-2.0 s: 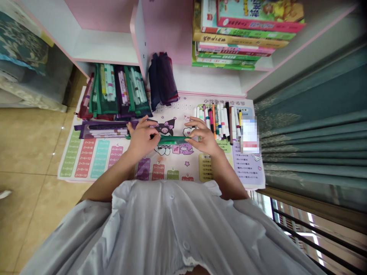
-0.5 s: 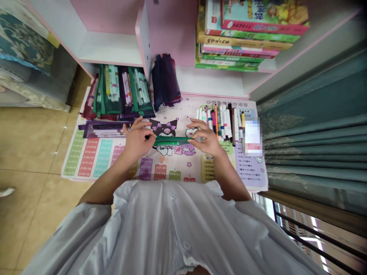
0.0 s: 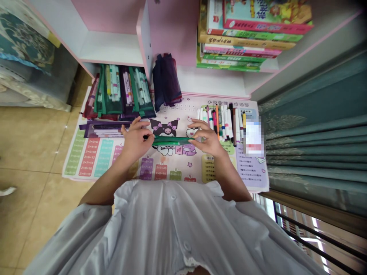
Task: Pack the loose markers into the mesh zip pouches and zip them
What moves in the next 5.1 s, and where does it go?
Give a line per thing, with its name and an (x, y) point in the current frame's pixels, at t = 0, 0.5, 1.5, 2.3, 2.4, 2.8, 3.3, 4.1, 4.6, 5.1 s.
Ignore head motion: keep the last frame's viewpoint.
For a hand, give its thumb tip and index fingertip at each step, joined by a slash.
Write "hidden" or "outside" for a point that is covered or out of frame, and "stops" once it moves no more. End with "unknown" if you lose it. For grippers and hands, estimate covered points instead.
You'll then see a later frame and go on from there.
green mesh zip pouch with markers: (169, 141) (169, 141) (167, 140) (165, 140) (164, 141) (164, 140) (163, 141) (162, 139) (163, 139) (148, 144)
left hand: (152, 135)/(153, 141) (150, 135)/(150, 140) (144, 134)/(145, 138) (139, 134)/(140, 137) (139, 134)/(139, 137) (137, 133)/(137, 137) (134, 132)/(135, 136) (130, 132)/(130, 134) (137, 137)/(134, 129) (117, 142)/(117, 141)
right hand: (189, 141)/(195, 142) (189, 141)/(195, 142) (189, 141)/(195, 142) (189, 141)/(196, 143) (189, 141)/(196, 143) (189, 141)/(196, 142) (189, 140)/(196, 143) (190, 140)/(196, 142) (190, 141)/(194, 143) (176, 141)/(179, 141)

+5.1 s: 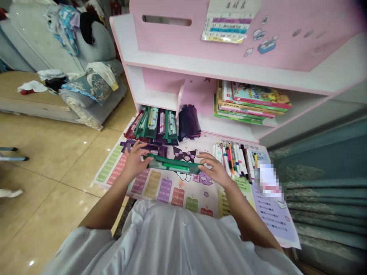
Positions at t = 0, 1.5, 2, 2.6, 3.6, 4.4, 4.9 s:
green mesh zip pouch with markers: (174, 164) (144, 160) (139, 158) stops
navy mesh zip pouch: (187, 122) (187, 122) (186, 123) (190, 134) (199, 174) (198, 170) (199, 168)
left hand: (150, 158)/(150, 157) (125, 149)/(122, 148) (161, 146)/(159, 143) (187, 147)/(184, 147) (181, 171)/(181, 167) (174, 166)/(175, 166) (175, 167)/(177, 166)
right hand: (198, 166)/(200, 167) (181, 136)/(186, 134) (185, 131)/(186, 133) (198, 151)/(194, 154) (192, 170)/(192, 173) (177, 166)/(178, 166) (175, 164)/(178, 165)

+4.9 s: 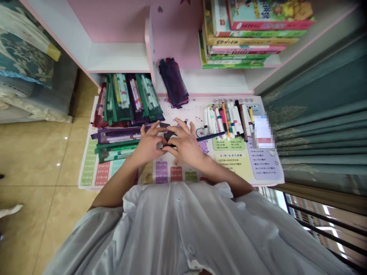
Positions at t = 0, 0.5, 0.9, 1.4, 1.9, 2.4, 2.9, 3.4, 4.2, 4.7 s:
right hand: (164, 147)/(168, 147) (166, 145)/(166, 145) (167, 145)/(166, 147) (172, 145)/(174, 149) (173, 144)/(175, 149) (174, 145)/(176, 151) (175, 145)/(177, 151) (176, 145)/(180, 151) (180, 144)/(183, 150) (182, 143)/(186, 150)

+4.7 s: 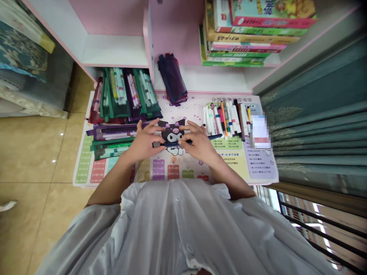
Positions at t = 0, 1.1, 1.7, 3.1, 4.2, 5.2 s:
right hand: (180, 141)/(183, 148) (187, 139)/(190, 145) (190, 138)/(194, 145) (200, 135)/(203, 141) (209, 132)/(210, 138) (213, 132)/(214, 136)

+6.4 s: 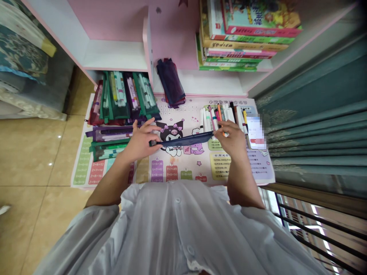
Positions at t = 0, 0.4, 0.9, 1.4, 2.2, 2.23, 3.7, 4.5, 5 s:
white marker: hidden hidden hidden hidden (204, 121) (204, 121) (202, 116) (186, 125) (174, 136)
left hand: (161, 146)/(157, 147) (161, 146)/(157, 147) (161, 147)/(157, 147) (164, 143)/(156, 147) (172, 139)/(169, 145) (172, 138)/(168, 143) (169, 135)/(168, 140) stops
right hand: (216, 132)/(215, 136) (217, 131)/(217, 136) (218, 131)/(219, 137) (213, 123)/(214, 130) (183, 136)/(182, 140) (183, 136)/(182, 141) (199, 122)/(201, 123) (186, 132)/(189, 138) (175, 142)/(176, 143)

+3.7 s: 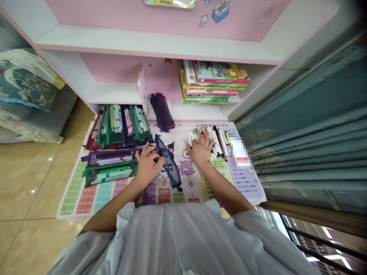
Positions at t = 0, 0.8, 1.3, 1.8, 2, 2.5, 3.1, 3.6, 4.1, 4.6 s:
white marker: (190, 140) (174, 149) (165, 159) (164, 162) (164, 162) (164, 162) (164, 162) hidden hidden hidden
white marker: hidden (194, 143) (194, 143) (194, 143) (194, 143) (191, 141) (171, 155) (165, 158) (166, 161) (166, 161)
right hand: (188, 145)/(190, 145) (176, 155)/(179, 160) (167, 164)/(168, 165) (171, 154)/(173, 157) (188, 144)/(189, 146) (191, 148)/(193, 148) (175, 163)/(178, 167) (167, 167)/(169, 167) (184, 146)/(186, 148) (193, 148)/(195, 148)

